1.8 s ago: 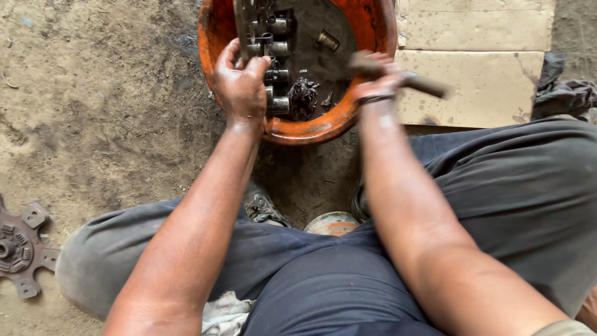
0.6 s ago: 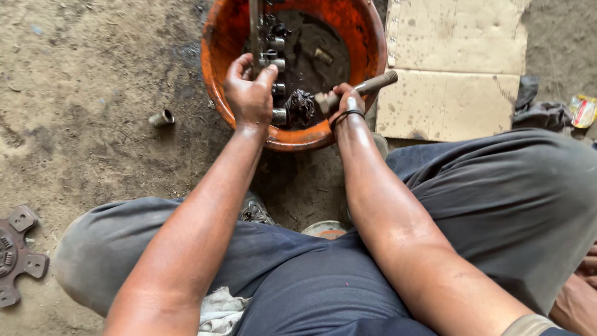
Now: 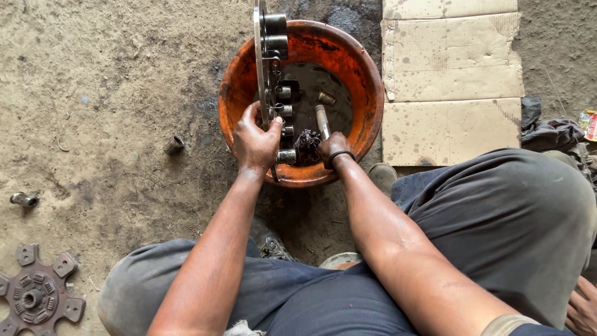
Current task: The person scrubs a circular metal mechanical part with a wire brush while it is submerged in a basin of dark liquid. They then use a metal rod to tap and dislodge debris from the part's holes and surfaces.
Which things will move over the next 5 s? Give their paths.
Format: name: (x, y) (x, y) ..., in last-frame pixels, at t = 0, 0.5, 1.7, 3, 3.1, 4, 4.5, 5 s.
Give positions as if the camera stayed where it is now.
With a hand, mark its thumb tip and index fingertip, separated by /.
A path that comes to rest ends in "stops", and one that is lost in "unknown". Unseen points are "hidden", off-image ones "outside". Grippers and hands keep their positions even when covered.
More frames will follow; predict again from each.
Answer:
round perforated metal plate: (265, 89) (267, 84) (260, 111) (246, 97) (248, 97) (256, 90) (251, 105) (255, 118)
large hex-head bolt: (324, 131) (320, 130) (323, 136) (323, 128) (324, 129) (327, 121) (322, 105) (334, 71)
flanged metal spring cup: hidden hidden hidden (238, 41) (242, 42) (253, 72) (246, 108) (258, 123)
flanged metal spring cup: hidden hidden hidden hidden hidden (250, 49) (241, 79) (247, 97)
flanged metal spring cup: hidden hidden hidden hidden hidden (244, 16) (228, 47) (229, 69)
left hand: (279, 119)/(264, 103) (266, 80)/(235, 52) (251, 55)/(251, 56) (199, 5)/(211, 21) (204, 2)/(226, 12) (224, 34)/(251, 38) (207, 72)/(243, 73) (209, 89)/(242, 85)
right hand: (322, 145)/(329, 143) (318, 146)/(324, 147) (317, 148)/(322, 150) (317, 138)/(322, 140) (318, 137)/(321, 141) (319, 131)/(322, 134) (314, 121)/(317, 120) (319, 90)/(323, 83)

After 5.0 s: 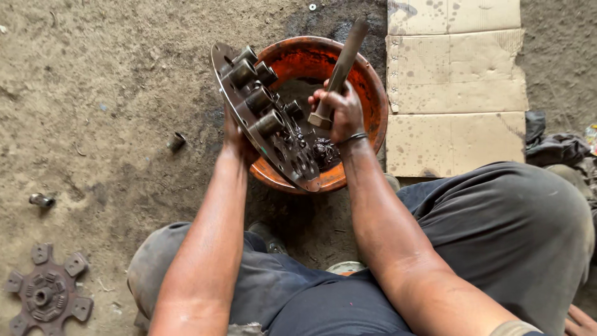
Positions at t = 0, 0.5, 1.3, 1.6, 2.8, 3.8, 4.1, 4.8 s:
large hex-head bolt: (339, 75) (388, 72) (339, 94) (408, 71) (336, 100) (380, 83) (345, 91) (446, 67)
flanged metal spring cup: (268, 124) (275, 128) (275, 132) (276, 134) (271, 134) (269, 135) (266, 137) (271, 133)
flanged metal spring cup: (257, 100) (264, 105) (265, 107) (269, 107) (270, 103) (264, 103) (262, 107) (268, 102)
left hand: (224, 92)/(253, 89) (250, 95)/(249, 99) (248, 100)/(249, 95) (256, 101)/(259, 100) (255, 92)/(262, 88) (248, 98)/(253, 103) (240, 97)/(242, 84) (249, 94)/(256, 96)
right hand: (325, 92)/(329, 86) (367, 66)/(370, 70) (327, 84)/(327, 91) (350, 71)/(349, 78) (326, 90)/(322, 99) (335, 78)/(332, 87) (339, 81)/(332, 93) (384, 62)/(380, 69)

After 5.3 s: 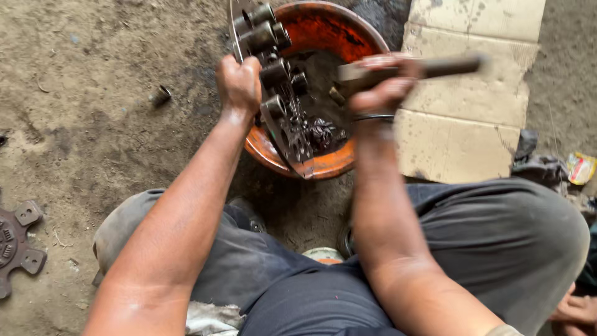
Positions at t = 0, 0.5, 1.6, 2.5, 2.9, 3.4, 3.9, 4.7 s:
round perforated metal plate: (271, 91) (270, 94) (274, 88) (276, 85) (279, 86) (283, 103) (285, 101) (290, 92)
large hex-head bolt: (410, 71) (391, 80) (388, 79) (341, 90) (384, 92) (476, 79) (420, 61) (347, 71)
flanged metal spring cup: (274, 106) (277, 106) (279, 102) (189, 142) (143, 162) stops
flanged metal spring cup: (274, 74) (280, 74) (286, 68) (293, 73) (290, 69) (286, 93) (284, 89) (256, 192)
flanged metal spring cup: (258, 38) (265, 39) (269, 32) (281, 36) (275, 33) (272, 59) (274, 54) (291, 46)
left hand: (254, 66)/(258, 72) (259, 59)/(267, 48) (263, 55)/(272, 46) (274, 56)/(281, 53) (268, 56)/(274, 37) (269, 77)/(268, 62) (267, 74)/(271, 66) (281, 67)/(283, 50)
right hand: (387, 59)/(381, 68) (393, 65)/(388, 75) (373, 65)/(368, 73) (334, 80)/(328, 87) (374, 77)/(372, 85) (453, 56)/(443, 64) (398, 45)/(394, 53) (331, 64)/(329, 71)

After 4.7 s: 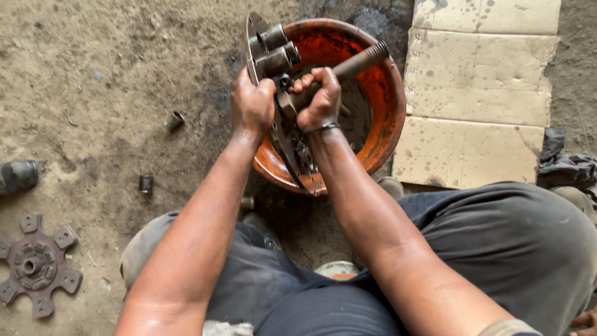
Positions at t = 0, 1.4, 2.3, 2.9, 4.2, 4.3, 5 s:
round perforated metal plate: (278, 106) (285, 121) (289, 111) (285, 113) (299, 115) (295, 118) (284, 107)
large hex-head bolt: (334, 77) (342, 49) (335, 46) (385, 53) (334, 54) (337, 46) (344, 42)
flanged metal spring cup: (273, 63) (273, 79) hidden hidden hidden hidden hidden
left hand: (266, 84)/(267, 67) (267, 82)/(270, 48) (267, 68)/(261, 36) (269, 79)/(258, 41) (261, 44)/(288, 51) (258, 44)/(286, 47) (262, 60)/(295, 61)
right hand: (317, 73)/(316, 80) (327, 38)/(325, 47) (314, 37)/(313, 42) (368, 39)/(366, 48) (312, 65)/(326, 79) (315, 57)/(326, 71) (321, 41)/(327, 53)

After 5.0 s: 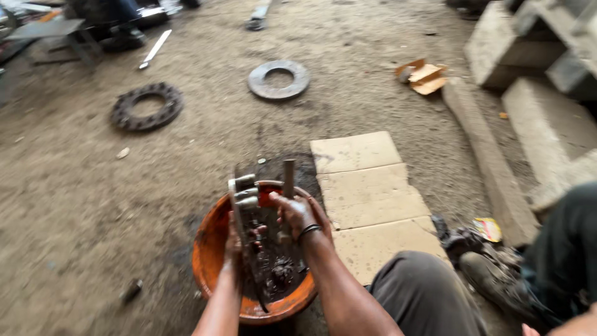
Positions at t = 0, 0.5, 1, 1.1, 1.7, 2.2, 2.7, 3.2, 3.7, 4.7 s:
round perforated metal plate: (248, 245) (247, 233) (249, 232) (249, 232) (256, 233) (255, 231) (257, 228) (254, 230) (252, 245) (276, 239)
large hex-head bolt: (288, 196) (312, 189) (314, 191) (315, 193) (300, 194) (299, 192) (289, 193) (319, 193) (317, 197) (337, 198)
flanged metal spring cup: (246, 199) (244, 206) (243, 208) (245, 210) (250, 213) (250, 211) hidden hidden hidden hidden
left hand: (233, 211)/(257, 211) (232, 213)/(252, 213) (229, 186)/(236, 193) (236, 188)/(244, 193) (241, 194)/(241, 200) (238, 194)/(241, 205) (242, 193)/(243, 203) (236, 192)/(238, 195) (228, 182)/(253, 184) (260, 209)/(264, 203)
right hand: (273, 196)/(278, 203) (299, 178)/(304, 191) (304, 184)/(305, 192) (306, 183)/(307, 194) (286, 189)/(286, 190) (285, 189)/(286, 192) (274, 189)/(279, 189) (303, 188)/(305, 190) (307, 193)/(306, 197) (316, 193)/(316, 196)

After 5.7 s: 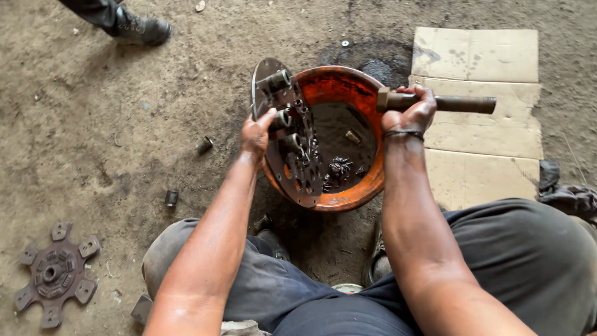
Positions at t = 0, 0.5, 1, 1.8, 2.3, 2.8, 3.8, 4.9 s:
round perforated metal plate: (287, 133) (290, 130) (293, 129) (299, 126) (297, 128) (298, 127) (288, 129) (292, 125)
large hex-head bolt: (437, 103) (411, 103) (394, 110) (360, 123) (358, 124) (357, 123) (379, 119) (356, 128)
left hand: (273, 110)/(276, 107) (281, 108)/(281, 106) (281, 109)/(285, 105) (289, 110)/(292, 102) (287, 110)/(291, 104) (287, 112)/(292, 110) (277, 117)/(282, 116) (285, 116)/(291, 113)
right hand: (401, 82)/(401, 85) (386, 100)/(383, 103) (385, 105)/(380, 109) (350, 119)/(352, 120) (352, 117)/(354, 118) (345, 119)/(345, 120) (359, 113)/(355, 118) (349, 114)/(347, 119)

